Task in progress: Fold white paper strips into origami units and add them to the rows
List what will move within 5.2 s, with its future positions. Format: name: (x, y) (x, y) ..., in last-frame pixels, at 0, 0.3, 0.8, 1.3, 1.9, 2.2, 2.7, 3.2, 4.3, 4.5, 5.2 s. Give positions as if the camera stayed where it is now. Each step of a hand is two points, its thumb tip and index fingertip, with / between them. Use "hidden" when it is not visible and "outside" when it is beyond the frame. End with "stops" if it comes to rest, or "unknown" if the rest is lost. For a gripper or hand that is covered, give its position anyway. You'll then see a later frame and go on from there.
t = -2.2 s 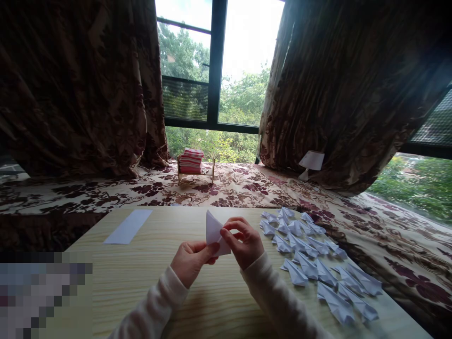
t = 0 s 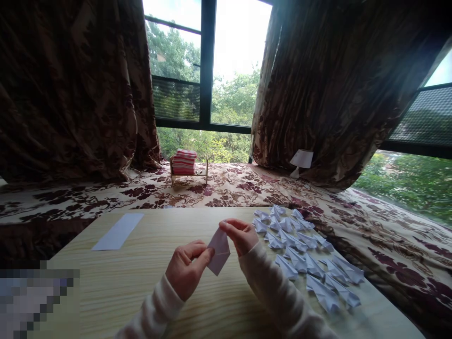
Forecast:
partly folded white origami paper: (219, 250) (207, 232) (204, 244) (200, 251) (205, 247) (211, 238) (203, 245) (205, 250) (205, 242) (202, 241) (216, 253)
left hand: (216, 250)/(216, 267) (206, 238)/(209, 244) (199, 237)/(202, 244) (195, 233)/(201, 242) (203, 242)/(207, 235) (209, 247)/(213, 243) (201, 243)/(209, 242) (203, 245)/(215, 242) (199, 233)/(203, 234) (199, 233)/(202, 232) (213, 250)/(213, 264)
right hand: (222, 222)/(223, 222) (226, 216)/(221, 222) (209, 239)/(206, 231) (209, 242)/(198, 240) (209, 235)/(207, 243) (217, 227)/(213, 235) (211, 240)/(201, 234) (209, 240)/(205, 241) (214, 228)/(215, 243) (210, 230)/(210, 246) (212, 227)/(220, 243)

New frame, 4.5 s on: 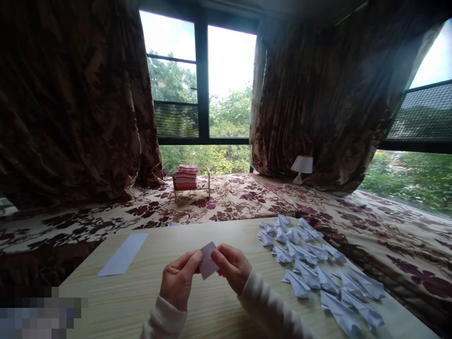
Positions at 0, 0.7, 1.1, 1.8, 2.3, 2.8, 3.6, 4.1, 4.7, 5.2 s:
partly folded white origami paper: (208, 260) (223, 272) (211, 257) (211, 256) (217, 267) (214, 250) (204, 260) (206, 262) (207, 260) (203, 262)
left hand: (204, 252)/(207, 251) (219, 270)/(220, 285) (205, 257)/(207, 268) (199, 254)/(201, 266) (211, 263)/(214, 270) (195, 248)/(201, 258) (204, 269)/(209, 265) (208, 270)/(216, 264) (202, 260)/(206, 259) (196, 251)/(197, 255)
right hand: (214, 249)/(216, 265) (217, 245)/(226, 261) (215, 253)/(219, 260) (219, 244)/(222, 260) (220, 241)/(222, 261) (221, 243)/(222, 255) (211, 271)/(203, 253) (214, 265)/(207, 253) (211, 257)/(208, 256) (213, 254)/(211, 253)

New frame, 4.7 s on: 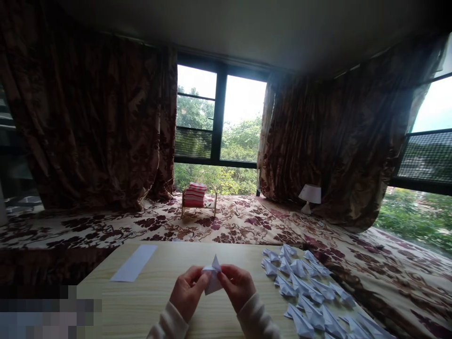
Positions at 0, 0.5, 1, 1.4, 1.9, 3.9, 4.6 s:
partly folded white origami paper: (213, 276) (210, 276) (204, 267) (201, 284) outside outside outside
left hand: (210, 274)/(213, 274) (205, 265)/(204, 270) (202, 263)/(204, 268) (196, 283)/(188, 257) outside outside outside
right hand: (217, 273)/(214, 272) (220, 270)/(217, 270) (212, 284)/(210, 286) (232, 294)/(226, 298) (232, 329)/(228, 331) unknown

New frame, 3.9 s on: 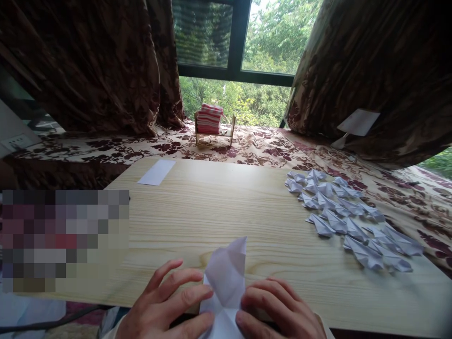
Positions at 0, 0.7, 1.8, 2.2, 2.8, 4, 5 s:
partly folded white origami paper: (225, 290) (231, 284) (231, 287) (225, 285) (225, 277) (224, 291) (226, 290)
left hand: (198, 318)/(221, 323) (195, 316)/(224, 310) (218, 247)/(214, 259) (218, 247)/(213, 254) (214, 250)/(212, 224) (216, 260)/(225, 261) (217, 261)/(223, 264)

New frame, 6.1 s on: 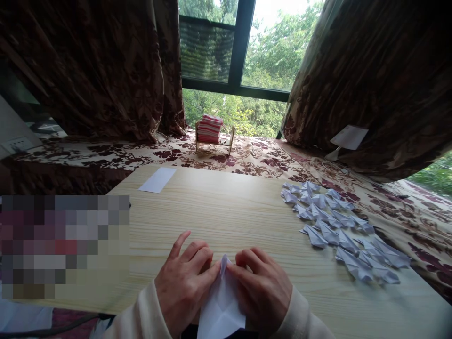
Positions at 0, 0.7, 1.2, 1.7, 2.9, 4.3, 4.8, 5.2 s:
partly folded white origami paper: (222, 302) (233, 299) (235, 290) (232, 287) (232, 300) (225, 297) stops
left hand: (219, 273)/(224, 270) (225, 305)/(232, 279) (229, 306)/(235, 278) (222, 297)/(240, 278) (226, 300)/(236, 275) (222, 307)/(226, 280) (218, 308)/(227, 282) (215, 306)/(231, 281)
right hand: (240, 282)/(227, 275) (240, 273)/(236, 279) (242, 268)/(239, 276) (241, 271)/(239, 282) (233, 268)/(229, 258) (218, 262)/(220, 265) (237, 271)/(231, 272) (239, 288)/(235, 289)

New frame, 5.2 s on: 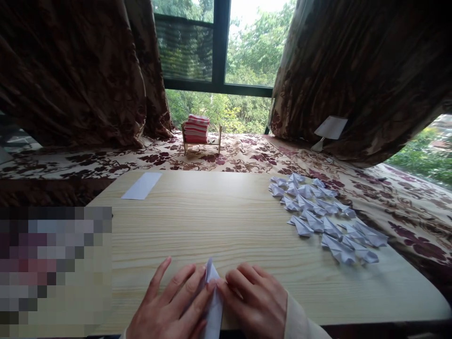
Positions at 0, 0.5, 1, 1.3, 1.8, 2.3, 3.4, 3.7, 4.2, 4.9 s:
partly folded white origami paper: (214, 301) (212, 307) (205, 299) (201, 299) (196, 304) (203, 302) (207, 309) (206, 304) stops
left hand: (202, 311)/(218, 283) (202, 313)/(215, 286) (202, 281)/(209, 264) (191, 297)/(198, 278) (187, 293)/(195, 274) (195, 298)/(207, 277) (204, 309)/(210, 280) (203, 307)/(208, 278) (199, 309)/(208, 281) (205, 312)/(210, 286)
right hand: (225, 289)/(223, 290) (214, 269)/(218, 282) (211, 275)/(216, 280) (212, 272)/(215, 276) (213, 271)/(216, 276) (213, 270)/(214, 273) (210, 266)/(212, 272) (208, 259)/(208, 260) (221, 283)/(211, 273) (209, 274)/(204, 272)

